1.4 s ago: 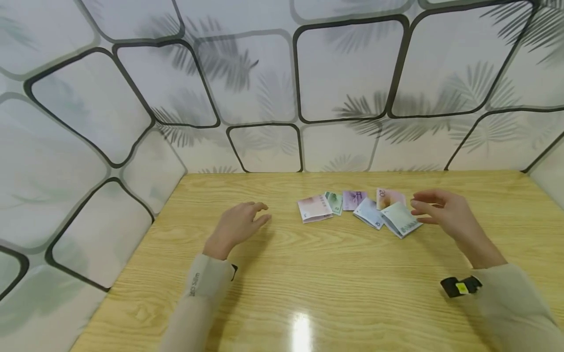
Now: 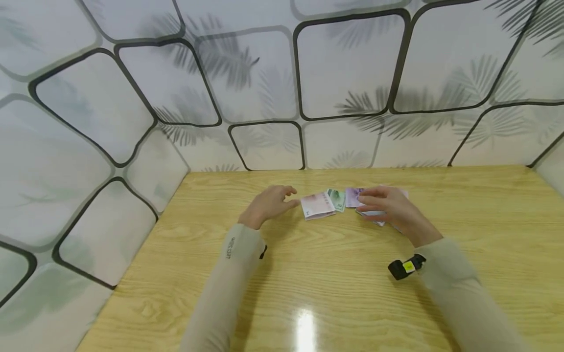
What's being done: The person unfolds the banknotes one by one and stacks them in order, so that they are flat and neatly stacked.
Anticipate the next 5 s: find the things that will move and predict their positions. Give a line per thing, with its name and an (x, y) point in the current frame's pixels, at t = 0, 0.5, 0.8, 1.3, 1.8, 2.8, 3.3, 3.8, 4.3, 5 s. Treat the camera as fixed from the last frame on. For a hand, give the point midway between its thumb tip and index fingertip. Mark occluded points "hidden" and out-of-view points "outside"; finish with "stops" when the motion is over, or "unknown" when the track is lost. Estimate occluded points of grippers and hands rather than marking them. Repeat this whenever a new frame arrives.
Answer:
pink 100 banknote: (317, 205) (317, 205) (317, 205) (317, 205) (321, 204) (320, 203) (317, 200) (323, 191) (327, 191) (334, 196)
left hand: (298, 197) (305, 198) (307, 201) (311, 202) (313, 205) (312, 196) (297, 180) (294, 179) (300, 187) (307, 194)
right hand: (360, 195) (347, 199) (341, 201) (340, 200) (338, 202) (336, 202) (337, 204) (340, 200) (351, 195) (365, 195)

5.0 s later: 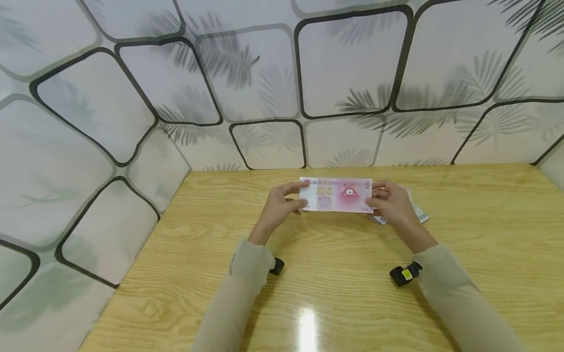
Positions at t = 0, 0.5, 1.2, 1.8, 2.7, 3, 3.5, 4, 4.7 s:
pink 100 banknote: (336, 195) (341, 202) (347, 212) (352, 223) (353, 231) (352, 232) (351, 240) (347, 242) (347, 245)
left hand: (309, 193) (312, 202) (316, 210) (319, 220) (318, 227) (318, 228) (318, 234) (316, 234) (306, 228)
right hand: (366, 194) (372, 200) (378, 211) (383, 221) (383, 230) (383, 231) (379, 234) (378, 234) (392, 226)

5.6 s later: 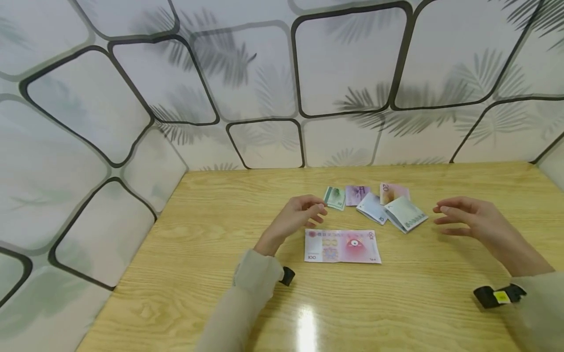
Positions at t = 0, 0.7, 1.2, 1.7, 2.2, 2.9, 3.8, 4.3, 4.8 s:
left hand: (324, 207) (345, 206) (358, 206) (371, 208) (379, 207) (392, 210) (396, 210) (395, 201) (382, 194)
right hand: (437, 208) (438, 205) (435, 203) (438, 198) (434, 196) (424, 197) (418, 203) (411, 210) (415, 218)

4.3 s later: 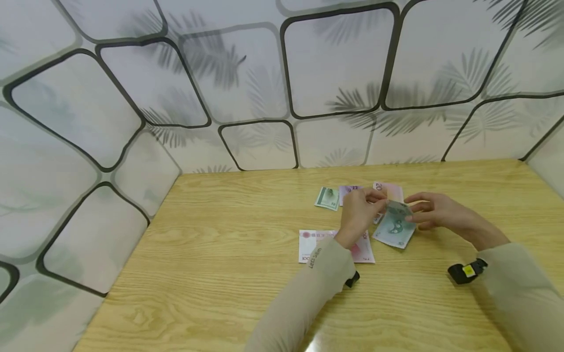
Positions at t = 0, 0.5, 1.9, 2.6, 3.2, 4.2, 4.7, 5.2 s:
green 50 banknote: (396, 220) (404, 214) (394, 205) (386, 201) (379, 203) (370, 208) (365, 209) (361, 212)
left hand: (387, 201) (374, 194) (358, 198) (348, 195) (342, 196) (333, 200) (329, 203) (324, 205)
right hand: (403, 209) (407, 217) (423, 199) (420, 193) (413, 196) (403, 200) (398, 202) (394, 204)

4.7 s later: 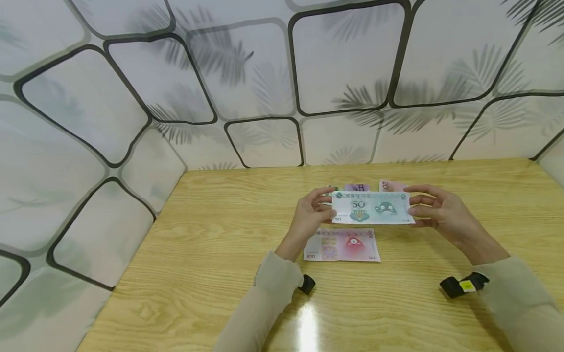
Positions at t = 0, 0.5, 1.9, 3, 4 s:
green 50 banknote: (372, 207) (367, 211) (352, 220) (346, 229) (344, 239)
left hand: (335, 201) (329, 204) (314, 214) (310, 219) (311, 229)
right hand: (405, 201) (402, 203) (384, 211) (377, 220) (373, 227)

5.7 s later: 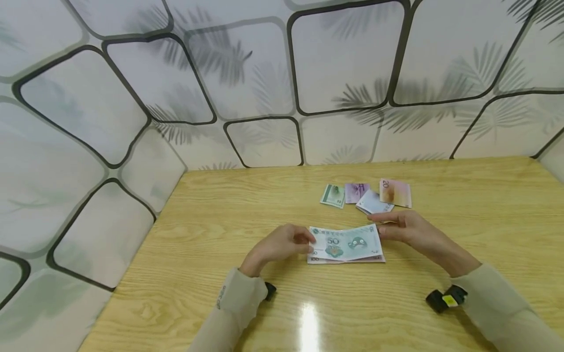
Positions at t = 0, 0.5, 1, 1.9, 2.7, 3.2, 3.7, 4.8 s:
left hand: (313, 247) (311, 254) (307, 237) (319, 196) (332, 189) (346, 186) (358, 186) (377, 181)
right hand: (371, 224) (373, 223) (387, 213) (409, 191) (419, 185) (421, 185) (419, 187) (416, 182)

